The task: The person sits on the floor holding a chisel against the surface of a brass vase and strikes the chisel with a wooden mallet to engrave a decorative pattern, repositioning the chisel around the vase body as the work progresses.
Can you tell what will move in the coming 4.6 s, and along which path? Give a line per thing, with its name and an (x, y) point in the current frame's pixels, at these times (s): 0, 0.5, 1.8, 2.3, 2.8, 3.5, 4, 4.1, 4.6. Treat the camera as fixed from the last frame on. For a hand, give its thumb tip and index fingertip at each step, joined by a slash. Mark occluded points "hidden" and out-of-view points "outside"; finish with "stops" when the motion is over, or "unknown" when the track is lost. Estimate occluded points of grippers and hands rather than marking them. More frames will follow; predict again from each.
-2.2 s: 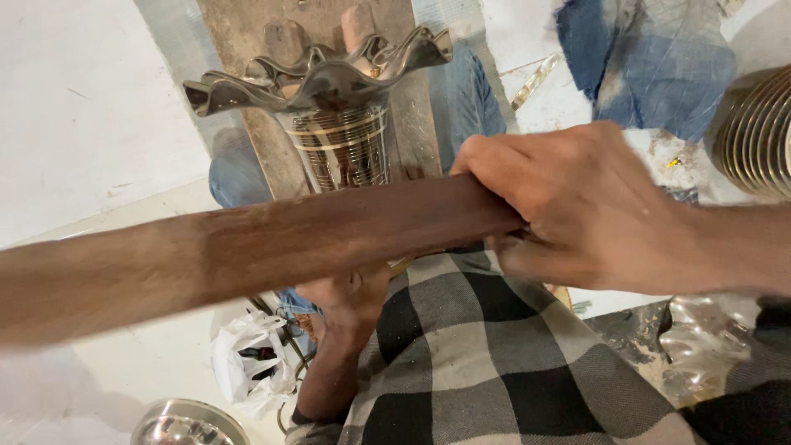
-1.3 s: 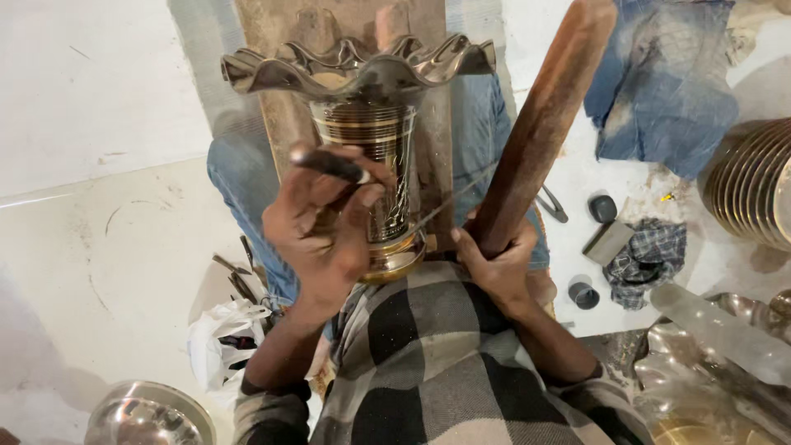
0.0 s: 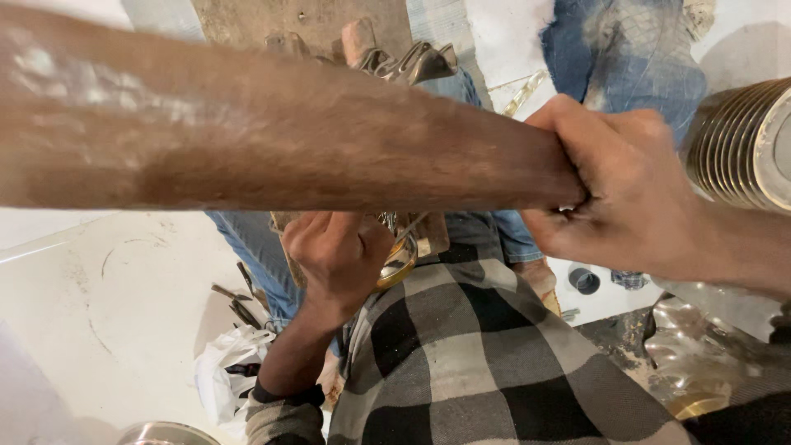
wooden mallet stick: (272, 136) (318, 149) (335, 157) (311, 130) (333, 148) (244, 104) (225, 96) (239, 121) (261, 45)
small metal chisel: hidden hidden hidden hidden hidden (361, 171) (368, 161) (370, 159) (377, 150)
left hand: (356, 215)/(366, 165) (358, 213)/(369, 176) (359, 210)/(371, 186) (347, 197)/(348, 168) (345, 193)/(344, 163) (352, 174)/(349, 153) (352, 178)/(345, 146) (359, 173)/(353, 149) (355, 170)/(355, 134)
right hand: (540, 191)/(535, 153) (532, 188)/(528, 145) (524, 192)/(519, 143) (532, 195)/(508, 134) (567, 192)/(538, 116) (517, 162)/(510, 103) (497, 177)/(472, 107) (523, 181)/(505, 116) (494, 182)/(484, 108)

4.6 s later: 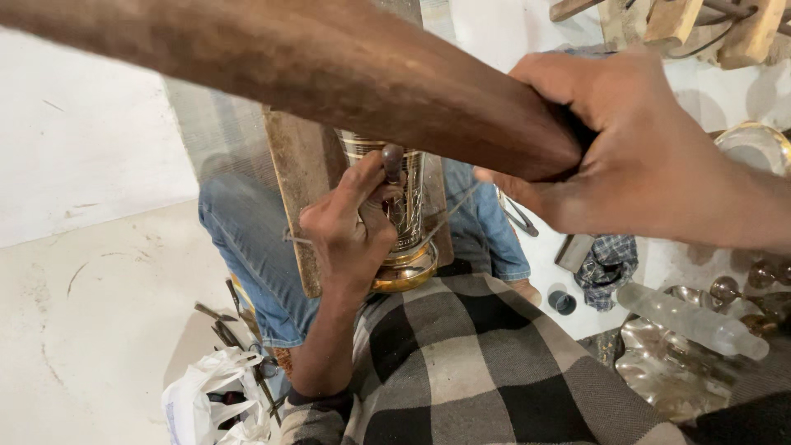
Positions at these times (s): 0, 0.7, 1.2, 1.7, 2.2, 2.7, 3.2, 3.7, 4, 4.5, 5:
wooden mallet stick: (315, 62) (370, 130) (349, 74) (385, 77) (403, 86) (446, 91) (469, 85) (599, 58) (506, 81) (424, 105) (405, 154)
small metal chisel: (392, 167) (396, 176) (403, 162) (411, 160) (422, 159) (436, 159) (453, 155) (402, 181) (420, 192) (437, 195) (431, 197)
left hand: (368, 186)/(375, 150) (365, 187)/(381, 148) (371, 188)/(388, 147) (379, 179)/(399, 140) (387, 181)/(413, 139) (402, 174)/(434, 137) (408, 167)/(448, 137) (409, 198)/(400, 163) (398, 211)/(406, 175) (408, 220)/(417, 178) (406, 234)/(414, 192)
right hand: (512, 192)/(505, 129) (541, 175)/(537, 130) (541, 171)/(540, 131) (553, 172)/(554, 136) (552, 175)/(556, 138) (570, 174)/(561, 133) (567, 161)/(579, 126) (516, 199)/(526, 179) (494, 221)/(506, 190) (507, 196)/(504, 145) (539, 191)/(531, 146)

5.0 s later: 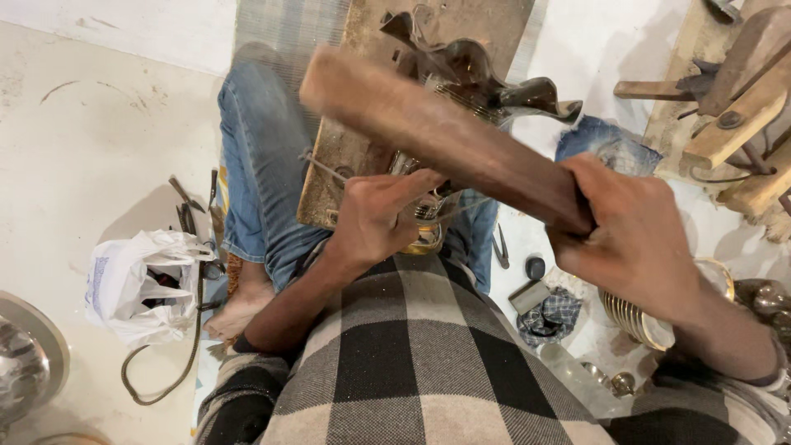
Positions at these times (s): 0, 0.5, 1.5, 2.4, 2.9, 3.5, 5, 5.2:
wooden mallet stick: (447, 140) (477, 129) (497, 156) (497, 172) (614, 175) (558, 189) (586, 120) (471, 142)
small metal chisel: (445, 189) (454, 189) (461, 195) (461, 202) (470, 207) (474, 210) (437, 163) (437, 173)
left hand: (405, 211)/(434, 177) (407, 214)/(443, 171) (416, 202)/(462, 172) (424, 200)/(470, 181) (418, 197)/(472, 187) (424, 192)/(479, 191) (420, 175)/(440, 146) (419, 168)/(440, 150)
right hand: (542, 229)/(557, 189) (544, 228)/(560, 189) (550, 242)/(562, 211) (544, 244)/(572, 232) (537, 252)/(568, 241) (539, 262)/(559, 254) (522, 258)/(547, 216) (544, 254)/(551, 198)

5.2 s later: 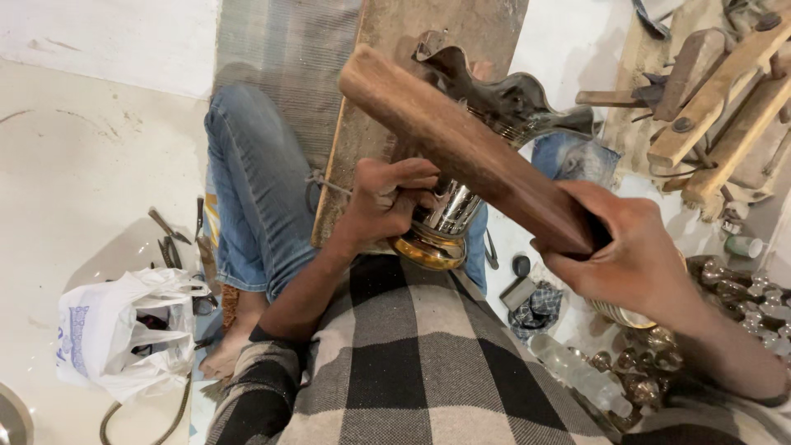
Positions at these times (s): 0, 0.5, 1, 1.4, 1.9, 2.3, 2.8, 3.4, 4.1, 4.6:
wooden mallet stick: (472, 155) (458, 106) (461, 121) (460, 110) (476, 134) (493, 122) (513, 110) (554, 80) (515, 104) (670, 63)
small metal chisel: (440, 185) (449, 175) (452, 177) (456, 178) (461, 185) (467, 179) (460, 166) (465, 171) (475, 171) (484, 170)
left hand: (420, 181)/(443, 164) (419, 184)/(447, 159) (436, 184)/(452, 165) (431, 185)/(455, 168) (435, 183)/(459, 171) (437, 183)/(466, 173) (438, 180)/(462, 158) (443, 180)/(465, 166) (451, 178)/(479, 152) (454, 175)/(484, 156)
right hand: (550, 253)/(551, 201) (560, 220)/(575, 178) (586, 228)/(587, 191) (595, 225)/(587, 185) (613, 231)/(614, 193) (613, 238)/(622, 195) (595, 230)/(606, 181) (620, 208)/(629, 162) (591, 221)/(602, 161) (597, 208)/(622, 189)

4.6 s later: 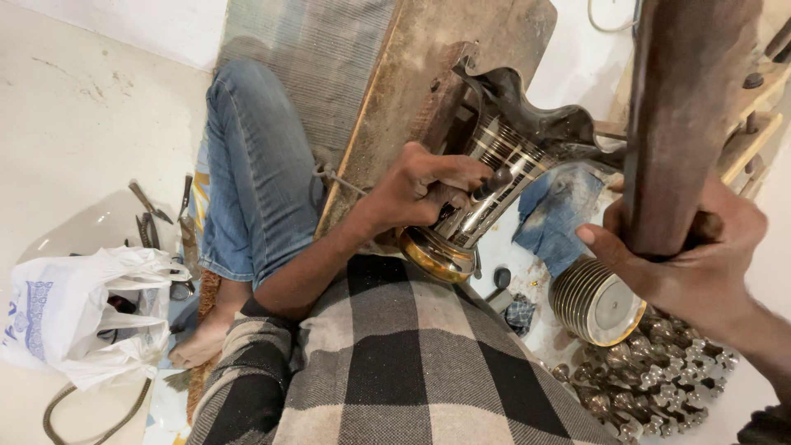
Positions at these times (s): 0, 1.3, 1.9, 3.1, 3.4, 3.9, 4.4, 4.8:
wooden mallet stick: (682, 111) (646, 114) (524, 156) (567, 120) (597, 117) (531, 135) (645, 116) (631, 106)
right hand: (596, 237)/(622, 222) (608, 246)/(623, 230) (596, 260)/(611, 225) (604, 240)/(624, 212) (600, 242)/(616, 215) (596, 249)/(610, 211) (590, 232)/(609, 215) (594, 229)/(620, 210)

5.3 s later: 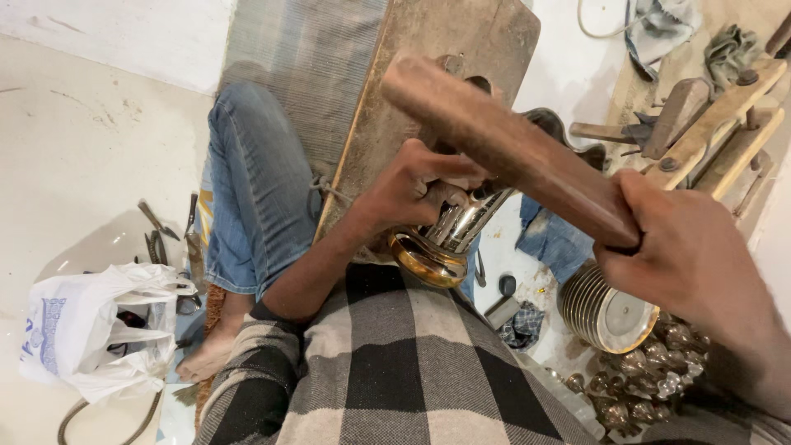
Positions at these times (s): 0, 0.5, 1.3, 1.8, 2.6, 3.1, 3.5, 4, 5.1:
wooden mallet stick: (513, 151) (512, 138) (622, 123) (553, 150) (639, 119) (648, 119) (512, 161) (520, 164) (505, 178)
small metal chisel: (487, 188) (486, 185) (452, 148) (474, 179) (491, 181) (497, 186) (483, 190) (481, 186) (445, 199)
left hand: (457, 188)/(490, 172) (450, 184)/(487, 168) (448, 175)/(460, 140) (435, 189)/(477, 166) (456, 184)/(489, 169) (464, 188)/(496, 173) (453, 193)/(492, 172) (460, 183)/(486, 170) (427, 206)/(447, 181)
right hand: (605, 246)/(624, 210) (596, 233)/(619, 215) (523, 223)/(549, 213) (509, 250)/(531, 237) (587, 237)/(611, 209) (579, 231)/(596, 201) (589, 243)/(605, 217) (592, 249)/(610, 217) (458, 263)/(478, 256)

